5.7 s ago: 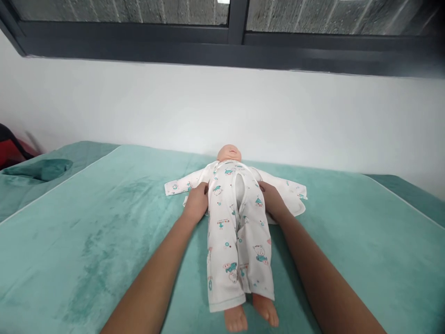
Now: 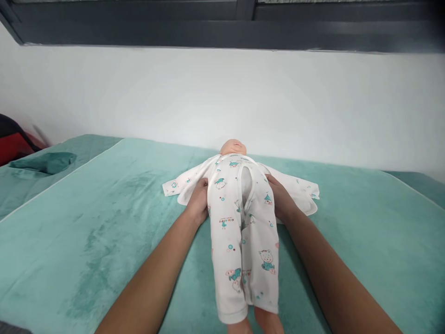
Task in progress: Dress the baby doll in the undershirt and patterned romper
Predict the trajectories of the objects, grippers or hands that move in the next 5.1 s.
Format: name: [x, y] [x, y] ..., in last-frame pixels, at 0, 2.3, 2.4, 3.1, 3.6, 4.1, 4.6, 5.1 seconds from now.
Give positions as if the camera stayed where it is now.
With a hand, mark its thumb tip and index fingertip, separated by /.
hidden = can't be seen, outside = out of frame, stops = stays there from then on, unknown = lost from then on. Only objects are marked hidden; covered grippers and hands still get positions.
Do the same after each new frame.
white patterned baby pants: [243, 232] [244, 234] [244, 234] [239, 230] [240, 229] [240, 228] [240, 236] [240, 241]
right hand: [257, 182]/[258, 182] [261, 182]/[263, 186] [261, 181]/[262, 187] [255, 187]/[258, 188] [255, 189]/[253, 187] [260, 189]/[257, 181] [277, 263]/[277, 265] [233, 325]/[229, 318]

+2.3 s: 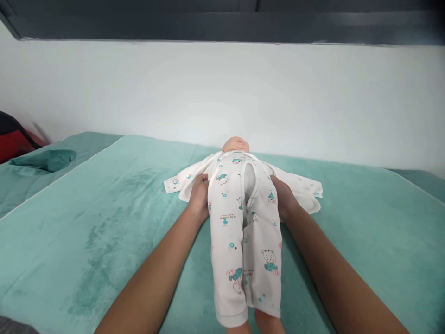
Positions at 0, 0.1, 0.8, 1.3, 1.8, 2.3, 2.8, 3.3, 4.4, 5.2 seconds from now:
white patterned baby pants: [245, 232] [245, 232] [240, 228] [241, 227] [240, 226] [241, 234] [241, 239] [236, 250] [241, 248] [240, 230]
right hand: [262, 179]/[264, 184] [262, 178]/[263, 184] [256, 184]/[259, 185] [257, 186]/[254, 184] [262, 186]/[258, 179] [278, 262]/[279, 263] [234, 323]/[230, 316] outside outside [266, 218]/[261, 215]

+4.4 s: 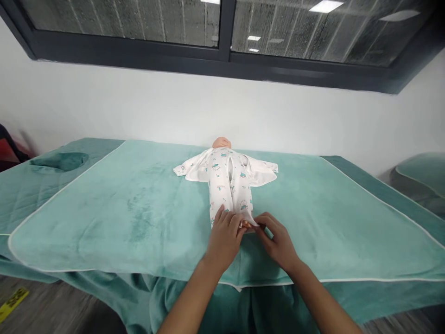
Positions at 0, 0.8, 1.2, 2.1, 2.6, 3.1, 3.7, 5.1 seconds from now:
left hand: [244, 226]/[245, 223] [206, 187]/[210, 183] [213, 183]/[215, 179] [217, 184]/[219, 177] [216, 184]/[217, 180] [209, 185]/[213, 187] [205, 192]/[211, 192] [230, 216]/[213, 196]
right hand: [257, 228]/[253, 228] [244, 183]/[241, 182] [247, 184]/[243, 185] [236, 174]/[231, 176] unknown

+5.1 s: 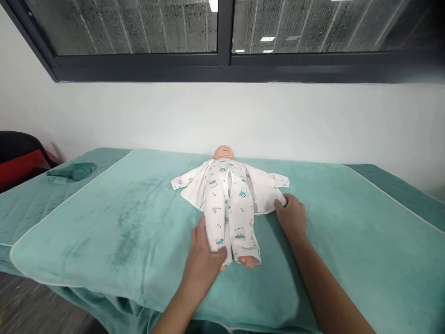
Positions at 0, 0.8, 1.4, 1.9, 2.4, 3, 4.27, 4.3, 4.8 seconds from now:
left hand: [221, 246]/[205, 219] [223, 260]/[208, 235] [226, 268]/[224, 250] [214, 268]/[223, 262] [215, 270]/[228, 257] [217, 273]/[232, 275] [187, 191]/[184, 193] [186, 191]/[184, 193] [182, 191]/[181, 193]
right hand: [279, 201]/[283, 196] [280, 203]/[282, 197] [280, 203]/[282, 196] [280, 204]/[282, 196] [280, 203]/[282, 197] [280, 203]/[281, 197] [266, 176]/[265, 180] [264, 172]/[261, 175] [224, 164]/[223, 167]

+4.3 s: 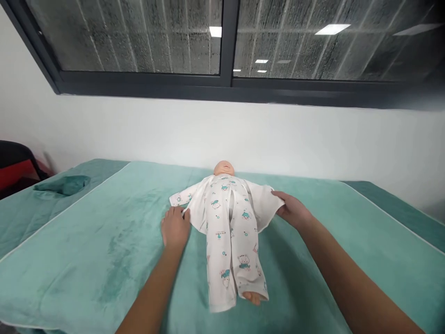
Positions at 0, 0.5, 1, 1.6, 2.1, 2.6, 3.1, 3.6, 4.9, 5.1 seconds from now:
white patterned baby shirt: [229, 191] [223, 195] [222, 197] [222, 193] [222, 196] [225, 196] [229, 202] stops
left hand: [187, 210]/[184, 211] [183, 210]/[181, 211] [183, 211]/[180, 212] [200, 206]/[199, 204] [219, 215]/[227, 211] [221, 217]/[229, 216] [224, 173]/[227, 176] stops
right hand: [268, 191]/[265, 194] [229, 184]/[227, 186] [209, 186]/[214, 185] [214, 179]/[213, 180] [208, 184]/[210, 179] [233, 172]/[232, 174] [232, 177]/[234, 182] [228, 170]/[227, 174] [229, 173]/[229, 177] [230, 172]/[230, 176]

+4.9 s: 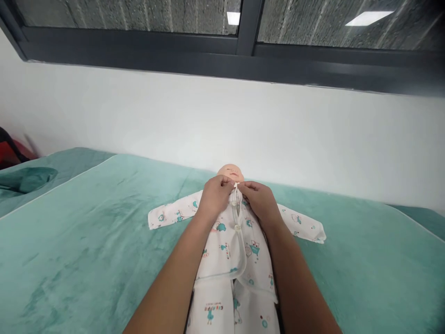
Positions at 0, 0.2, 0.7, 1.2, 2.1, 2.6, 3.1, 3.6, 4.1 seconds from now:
left hand: [232, 186]/[234, 190] [234, 186]/[236, 189] [238, 185]/[236, 189] [235, 187]/[236, 186] [225, 194]/[235, 190] [226, 196]/[233, 195] [228, 208]/[228, 213] [230, 208]/[230, 210] [235, 208]/[233, 214]
right hand: [240, 188]/[238, 192] [241, 187]/[241, 193] [238, 194]/[236, 192] [234, 196]/[236, 188] [245, 194]/[241, 190] [237, 198]/[249, 209] [238, 211]/[242, 218] [240, 210]/[238, 214] [241, 210]/[238, 210]

